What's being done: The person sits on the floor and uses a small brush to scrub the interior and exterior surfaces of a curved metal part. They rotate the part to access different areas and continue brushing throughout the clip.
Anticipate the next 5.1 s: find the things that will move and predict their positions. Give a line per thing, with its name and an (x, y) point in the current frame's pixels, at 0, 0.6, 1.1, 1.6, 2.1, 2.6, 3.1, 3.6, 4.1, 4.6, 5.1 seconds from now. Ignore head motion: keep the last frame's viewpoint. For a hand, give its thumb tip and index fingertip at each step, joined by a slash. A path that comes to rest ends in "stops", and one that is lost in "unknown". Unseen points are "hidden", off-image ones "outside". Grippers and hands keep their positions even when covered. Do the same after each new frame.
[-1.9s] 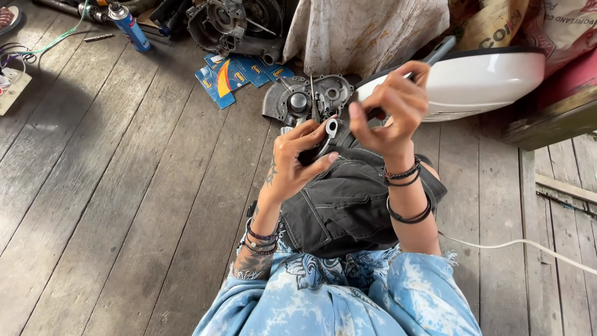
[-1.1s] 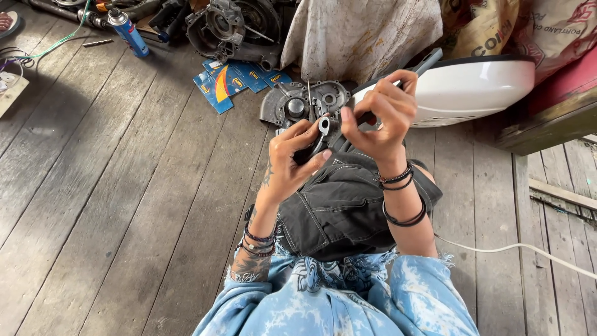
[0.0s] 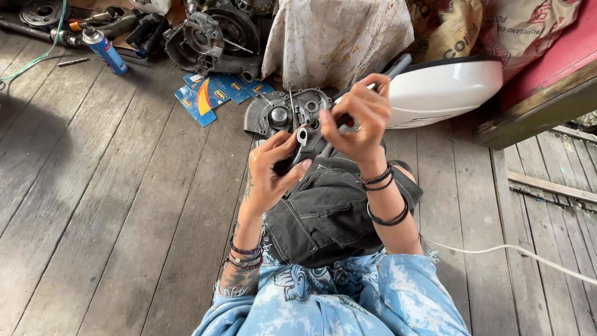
curved metal brake shoe: (287, 159) (289, 162) (292, 164) (295, 159) (294, 159) (306, 162) (295, 168) (284, 190) (275, 190) stops
small dark long-handled brush: (360, 104) (361, 103) (363, 100) (364, 99) (364, 100) (365, 104) (365, 109) (371, 119) (372, 112) (368, 121) (377, 112)
left hand: (310, 159)/(307, 131) (312, 162)/(310, 133) (317, 168)/(310, 139) (305, 157)/(307, 132) (308, 162)/(307, 131) (315, 176)/(318, 146) (299, 162)/(298, 125) (286, 148)/(308, 141) (279, 144)/(299, 144) stops
right hand: (321, 106)/(336, 122) (320, 110)/(336, 125) (334, 101)/(344, 119) (332, 110)/(344, 123) (334, 106)/(346, 119) (341, 100)/(355, 118) (354, 109)/(355, 116) (345, 129)/(347, 133) (339, 126)/(341, 131) (337, 133)/(339, 137) (343, 122)/(348, 130)

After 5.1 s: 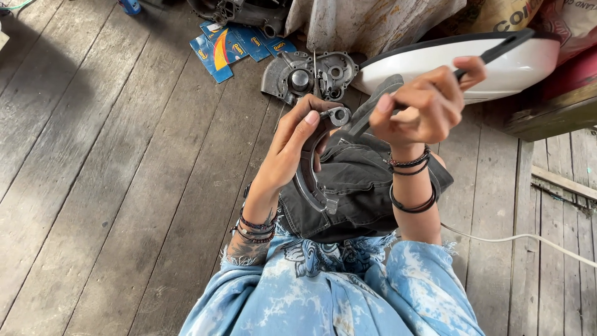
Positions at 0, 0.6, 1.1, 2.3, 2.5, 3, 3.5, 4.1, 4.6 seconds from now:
small dark long-handled brush: (435, 85) (415, 97) (431, 90) (436, 88) (410, 99) (427, 94) (405, 100) (408, 98) (419, 87)
right hand: (392, 92)/(394, 102) (371, 107)/(376, 112) (386, 98)/(388, 107) (391, 93)/(392, 102) (362, 109)/(368, 115) (382, 98)/(388, 103) (360, 106)/(366, 112) (372, 103)/(377, 109) (377, 93)/(381, 101)

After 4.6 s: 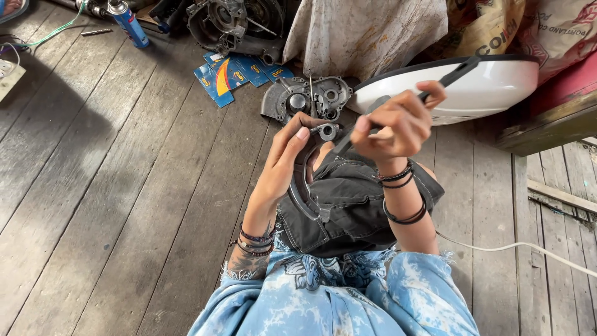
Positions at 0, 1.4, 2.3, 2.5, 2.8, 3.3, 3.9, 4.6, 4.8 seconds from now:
small dark long-handled brush: (403, 106) (389, 113) (411, 106) (391, 116) (399, 113) (397, 111) (397, 115) (412, 109) (391, 115)
right hand: (366, 113)/(371, 120) (344, 123)/(351, 130) (371, 111)/(377, 118) (349, 124)/(356, 132) (356, 121)/(362, 128) (355, 120)/(362, 126) (359, 117)/(365, 125) (370, 114)/(376, 122) (344, 126)/(350, 132)

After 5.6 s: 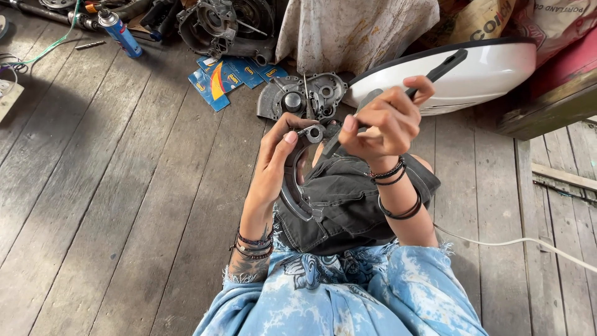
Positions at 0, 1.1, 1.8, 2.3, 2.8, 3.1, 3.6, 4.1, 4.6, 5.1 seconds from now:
small dark long-handled brush: (393, 105) (385, 113) (386, 109) (386, 111) (384, 109) (380, 112) (387, 109) (386, 111) (387, 109) (400, 98)
left hand: (292, 132)/(315, 124) (292, 130)/(317, 124) (292, 129)/(320, 130) (296, 128)/(316, 136) (292, 130)/(318, 131) (291, 132)/(317, 132) (290, 133)/(316, 131) (293, 132)/(318, 131) (294, 133)/(317, 127) (297, 128)/(317, 132)
right hand: (348, 114)/(356, 121) (343, 121)/(355, 126) (347, 118)/(357, 122) (351, 123)/(357, 130) (341, 123)/(348, 127) (335, 128)/(342, 133) (350, 117)/(357, 121) (349, 122)/(356, 126) (349, 117)/(356, 121) (363, 98)/(370, 110)

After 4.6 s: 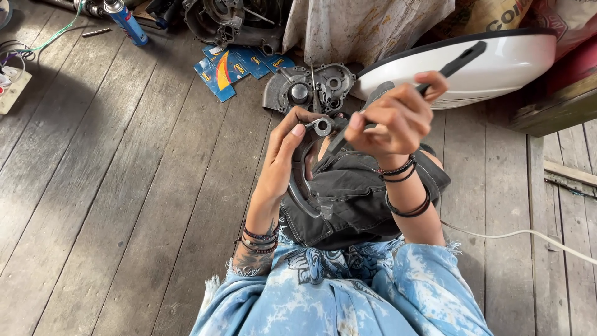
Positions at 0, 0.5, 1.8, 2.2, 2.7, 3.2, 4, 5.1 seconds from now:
curved metal brake shoe: (298, 171) (299, 172) (308, 118) (307, 119) (310, 118) (310, 118) (309, 121) (312, 125)
small dark long-handled brush: (398, 104) (413, 92) (342, 125) (342, 134) (344, 132) (346, 132) (347, 142) (352, 142)
left hand: (301, 126)/(324, 121) (304, 122)/(325, 127) (312, 125)/(307, 91) (316, 129)/(309, 97) (320, 130)/(310, 98) (320, 133)/(311, 101) (313, 128)/(311, 97) (321, 133)/(317, 99)
right hand: (359, 111)/(366, 116) (374, 92)/(380, 104) (321, 122)/(332, 122) (320, 125)/(334, 129) (324, 121)/(335, 125) (326, 122)/(337, 127) (323, 135)/(337, 137) (330, 133)/(343, 137)

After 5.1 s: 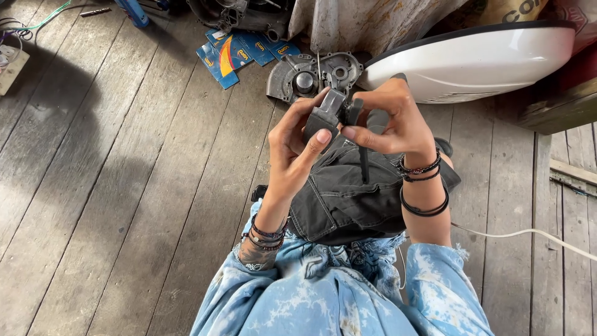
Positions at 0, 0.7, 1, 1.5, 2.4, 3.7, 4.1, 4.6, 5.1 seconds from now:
curved metal brake shoe: (320, 120) (320, 117) (324, 119) (323, 122) (322, 122) (321, 123) (320, 128) (298, 142) (293, 142)
small dark long-handled brush: (361, 139) (367, 133) (373, 130) (372, 132) (367, 132) (373, 125) (377, 112) (364, 96) (373, 91)
left hand: (330, 129)/(326, 93) (332, 126)/(328, 83) (330, 129)/(328, 87) (329, 131)/(326, 89) (330, 131)/(331, 87) (329, 131)/(329, 90) (339, 139)/(315, 90) (337, 124)/(311, 94) (330, 119)/(309, 93)
right hand: (338, 129)/(352, 133) (343, 126)/(353, 128) (340, 124)/(360, 128) (340, 126)/(363, 129) (342, 116)/(356, 122) (342, 123)/(363, 125) (353, 118)/(359, 112) (358, 121)/(344, 106) (342, 121)/(347, 104)

